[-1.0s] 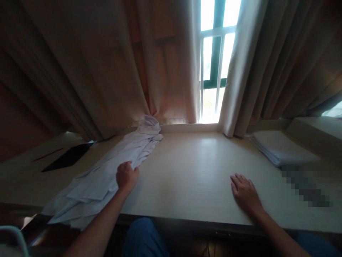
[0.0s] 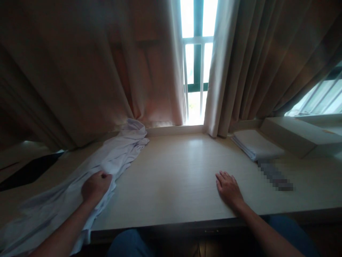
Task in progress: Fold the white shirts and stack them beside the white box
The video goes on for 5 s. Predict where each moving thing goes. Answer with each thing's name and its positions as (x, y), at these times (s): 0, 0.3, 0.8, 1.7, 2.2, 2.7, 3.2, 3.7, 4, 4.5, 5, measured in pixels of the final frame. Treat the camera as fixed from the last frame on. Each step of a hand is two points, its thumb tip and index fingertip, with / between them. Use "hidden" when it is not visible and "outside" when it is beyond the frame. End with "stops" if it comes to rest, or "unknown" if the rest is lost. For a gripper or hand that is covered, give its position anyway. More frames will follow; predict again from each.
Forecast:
white long-sleeved collared shirt: (85, 187) (127, 177) (187, 198) (196, 206) (212, 208) (229, 202) (210, 185) (204, 198) (204, 197) (201, 200) (198, 196)
left hand: (116, 174)/(114, 178) (172, 182)/(173, 184) (211, 207)/(211, 201) (230, 208)/(227, 197) (177, 192)/(171, 196) (132, 173)/(130, 174) (103, 121)/(95, 122) unknown
right hand: (219, 182)/(216, 175) (219, 181)/(216, 174) (219, 181)/(217, 174) (211, 185)/(213, 189) (236, 178)/(231, 174) (280, 170)/(273, 163) (302, 116)/(298, 112) (251, 168)/(249, 168) (218, 173)/(216, 167) (204, 193)/(203, 180) (208, 185)/(209, 182)

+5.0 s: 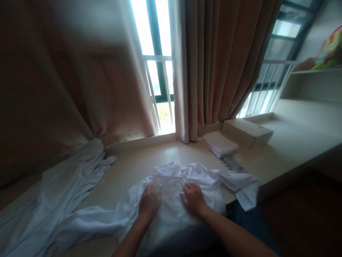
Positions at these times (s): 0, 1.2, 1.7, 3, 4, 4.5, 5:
left hand: (159, 192)/(158, 188) (156, 182)/(152, 175) (159, 181)/(153, 176) (158, 181)/(153, 176) (159, 182)/(155, 177) (158, 182)/(155, 175) (158, 184)/(157, 175)
right hand: (182, 193)/(183, 190) (184, 170)/(183, 166) (184, 170)/(183, 167) (179, 174)/(182, 169) (180, 174)/(182, 169) (171, 171)/(170, 166) (148, 176)/(153, 169)

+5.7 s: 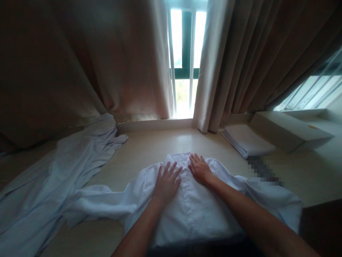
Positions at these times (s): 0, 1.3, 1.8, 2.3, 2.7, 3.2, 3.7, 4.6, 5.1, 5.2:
left hand: (179, 178)/(181, 167) (174, 165)/(167, 157) (174, 165)/(167, 157) (174, 165)/(167, 157) (174, 165)/(166, 156) (174, 165)/(167, 156) (178, 168)/(171, 159) stops
right hand: (190, 163)/(190, 155) (186, 163)/(189, 153) (175, 164)/(182, 153) (181, 161)/(188, 151) (186, 161)/(189, 153) stops

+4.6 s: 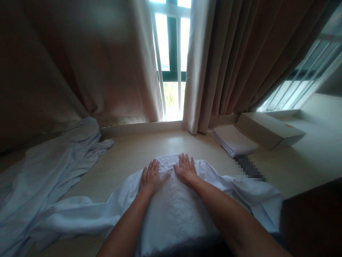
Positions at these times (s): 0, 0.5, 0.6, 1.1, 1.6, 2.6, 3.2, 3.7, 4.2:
white long-sleeved collared shirt: (175, 206) (175, 205) (175, 205) (175, 206) (175, 205) (176, 205) (174, 204) (172, 211) (167, 208)
left hand: (168, 173)/(158, 162) (168, 173)/(158, 162) (168, 173)/(158, 162) (168, 172)/(158, 162) (168, 173)/(158, 162) (167, 172)/(158, 162) (166, 172)/(155, 162) (138, 194)/(133, 182) (141, 188)/(135, 176)

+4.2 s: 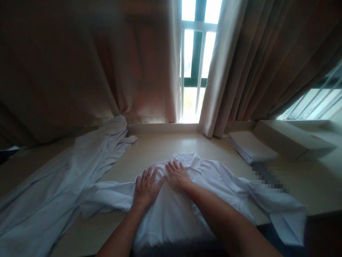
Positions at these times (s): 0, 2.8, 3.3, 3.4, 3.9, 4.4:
white long-sleeved collared shirt: (184, 201) (186, 211) (188, 211) (190, 223) (192, 213) (188, 212)
right hand: (165, 174)/(166, 163) (162, 203)/(161, 188) (161, 199)/(162, 186) (180, 173)/(175, 173) (210, 186)/(208, 178) (210, 209)/(203, 195)

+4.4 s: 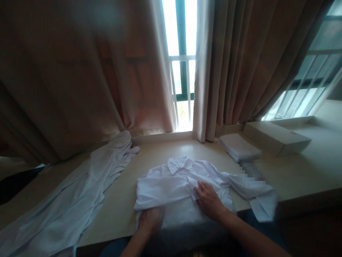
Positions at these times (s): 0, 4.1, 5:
white long-sleeved collared shirt: (183, 203) (184, 194) (182, 197)
right hand: (200, 200)/(194, 189) (206, 169)/(204, 165) (207, 170)/(207, 170)

